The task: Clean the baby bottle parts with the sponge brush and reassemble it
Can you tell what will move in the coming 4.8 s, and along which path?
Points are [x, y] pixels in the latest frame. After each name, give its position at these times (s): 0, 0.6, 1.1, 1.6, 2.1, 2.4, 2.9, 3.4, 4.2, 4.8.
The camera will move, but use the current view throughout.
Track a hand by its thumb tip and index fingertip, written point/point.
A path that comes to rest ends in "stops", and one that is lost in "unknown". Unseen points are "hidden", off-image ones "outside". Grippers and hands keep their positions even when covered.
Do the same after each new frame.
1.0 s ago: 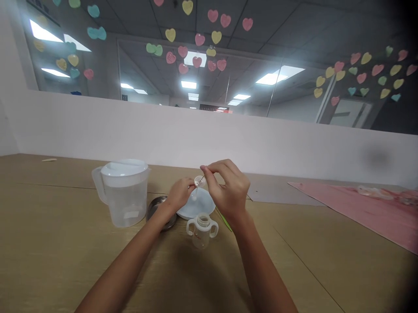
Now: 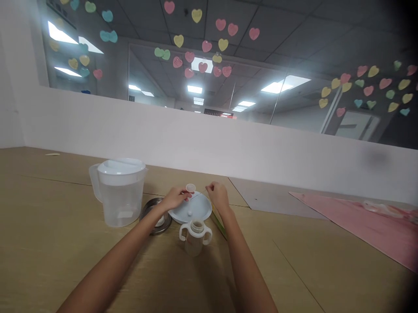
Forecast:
white screw collar ring: [159, 221] [159, 221] [159, 221] [157, 219] [175, 204] [190, 191] [196, 183] [198, 181] [202, 203] [205, 206]
clear nipple with weighted straw: [190, 189] [202, 188] hidden hidden hidden hidden [196, 184] [199, 183] [204, 190] [205, 193]
thin wire straw brush: [203, 195] hidden hidden [182, 210] [182, 210] [182, 210] [182, 210] [182, 210] hidden hidden
left hand: [191, 193]/[193, 195] [201, 202]/[205, 205] [184, 205]/[186, 207] [159, 219]/[161, 215] [177, 193]/[176, 197] [189, 185]/[189, 189] [189, 182]/[188, 184] [198, 187]/[199, 186] [200, 228]/[203, 207] [198, 232]/[200, 221]
right hand: [209, 187]/[207, 190] [194, 188]/[197, 185] [193, 208]/[190, 199] [190, 229]/[191, 212] [173, 210]/[175, 195] [190, 192]/[187, 190] [190, 188]/[188, 182] [196, 184]/[193, 180] [199, 194]/[205, 196] [198, 200]/[208, 199]

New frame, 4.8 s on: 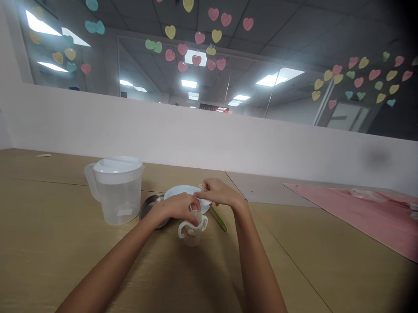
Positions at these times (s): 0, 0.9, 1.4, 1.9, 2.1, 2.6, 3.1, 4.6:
white screw collar ring: [204, 200] [199, 212] [195, 217] [195, 217] [196, 217] [196, 216] hidden [194, 219]
clear nipple with weighted straw: [203, 188] [201, 203] [196, 209] [196, 211] [196, 211] [196, 210] hidden hidden
left hand: [197, 225]/[199, 214] [191, 231]/[193, 217] [191, 231]/[189, 220] [191, 231]/[195, 218] [191, 232]/[193, 219] [190, 230]/[193, 219] [190, 230]/[193, 218] [190, 229]/[190, 217]
right hand: [196, 194]/[206, 194] [201, 209]/[196, 205] [199, 214]/[192, 213] [193, 209]/[199, 212] [191, 207]/[199, 208] [193, 206]/[199, 205] unknown

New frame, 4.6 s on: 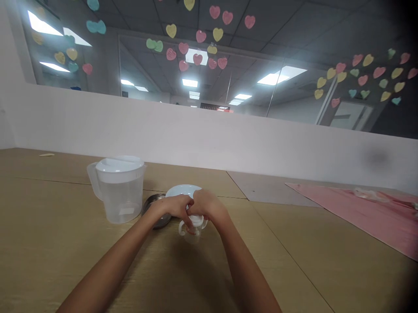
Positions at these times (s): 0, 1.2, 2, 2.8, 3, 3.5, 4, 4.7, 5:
clear baby bottle with white handles: [193, 230] [190, 228] [190, 228] [199, 240] [194, 231] stops
white screw collar ring: [196, 218] [191, 217] hidden [206, 224] [198, 219] [192, 217] stops
clear nipple with weighted straw: hidden [192, 210] hidden [210, 216] [201, 210] [194, 209] stops
clear plastic bottle cap: hidden [168, 189] [192, 201] [217, 188] [209, 197] [194, 206] stops
left hand: [191, 228]/[191, 216] [166, 192]/[168, 186] unknown
right hand: [191, 215]/[195, 210] [186, 207]/[193, 195] [192, 212]/[190, 203] [224, 193]/[214, 183] [212, 205]/[202, 193] [193, 215]/[190, 206] [193, 219]/[191, 206] [191, 221]/[189, 208] [189, 222]/[191, 211]

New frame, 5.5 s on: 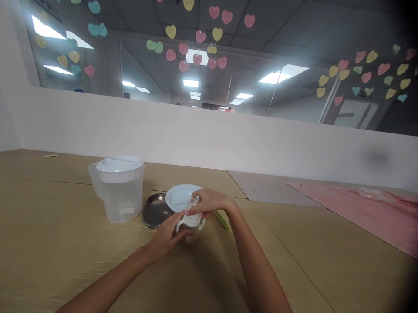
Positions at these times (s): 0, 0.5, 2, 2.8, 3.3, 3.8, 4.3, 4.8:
white screw collar ring: [192, 217] [192, 215] [192, 216] [194, 213] [201, 184] [199, 191] [192, 197] [200, 193]
clear nipple with weighted straw: [193, 209] [193, 209] hidden [196, 206] [205, 179] [200, 186] [196, 193] [204, 191]
clear plastic bottle cap: [194, 203] [202, 188] hidden hidden hidden hidden hidden hidden
left hand: [188, 230]/[190, 211] [189, 232]/[189, 209] [191, 233]/[190, 210] [192, 234]/[191, 210] [190, 233]/[185, 205] [175, 211]/[178, 203] [183, 201]/[184, 199] [185, 199]/[185, 200]
right hand: [187, 214]/[192, 207] [198, 195]/[198, 185] [192, 224]/[188, 211] [202, 203]/[191, 201] [212, 176]/[205, 170] [205, 184]/[199, 180] [198, 187]/[198, 195] [206, 184]/[206, 190]

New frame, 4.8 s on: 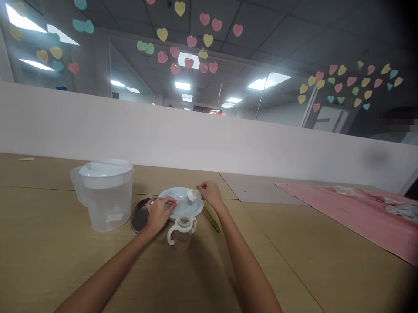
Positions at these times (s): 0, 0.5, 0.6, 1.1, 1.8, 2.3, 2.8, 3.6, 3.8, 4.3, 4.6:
translucent lidded water pitcher: [106, 195] [106, 195] [106, 195] [106, 195] [106, 195] [106, 195] [106, 195] [113, 195] [118, 193] [133, 188] [134, 188]
white screw collar ring: [192, 196] [192, 197] [185, 196] [176, 198] [169, 204] [167, 207] hidden hidden hidden hidden hidden
clear nipple with weighted straw: [196, 193] [196, 195] [188, 193] [182, 193] [186, 204] [181, 206] stops
left hand: [176, 202]/[177, 203] [184, 200]/[184, 191] [187, 200]/[185, 188] [182, 201]/[181, 188] [174, 204]/[170, 196] [171, 206]/[171, 203] [160, 201]/[163, 193] [88, 181]/[91, 184] unknown
right hand: [198, 186]/[197, 192] [195, 186]/[196, 192] [190, 186]/[190, 191] [181, 195]/[179, 192] [193, 198]/[196, 196] [195, 201]/[194, 198] [209, 192]/[206, 194] [226, 209]/[224, 212] [226, 211]/[223, 213] stops

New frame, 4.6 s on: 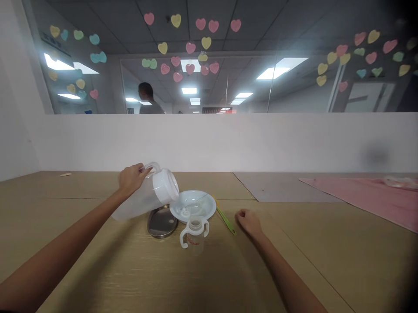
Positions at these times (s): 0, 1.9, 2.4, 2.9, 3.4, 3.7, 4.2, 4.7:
translucent lidded water pitcher: [148, 194] hidden [125, 202] stops
yellow sponge brush with green handle: [224, 218] [224, 218] [224, 221] [222, 206] [215, 193] [210, 196] [208, 201] [206, 205]
clear nipple with weighted straw: [194, 210] [194, 210] [194, 210] [195, 205] [197, 200] [198, 198] [195, 180] [197, 180]
right hand: [240, 216]/[238, 219] [239, 216]/[237, 220] [227, 211]/[230, 220] [232, 214]/[230, 216] [225, 204]/[222, 206] [221, 207]/[220, 211] [220, 209]/[220, 214] [218, 213]/[218, 217]

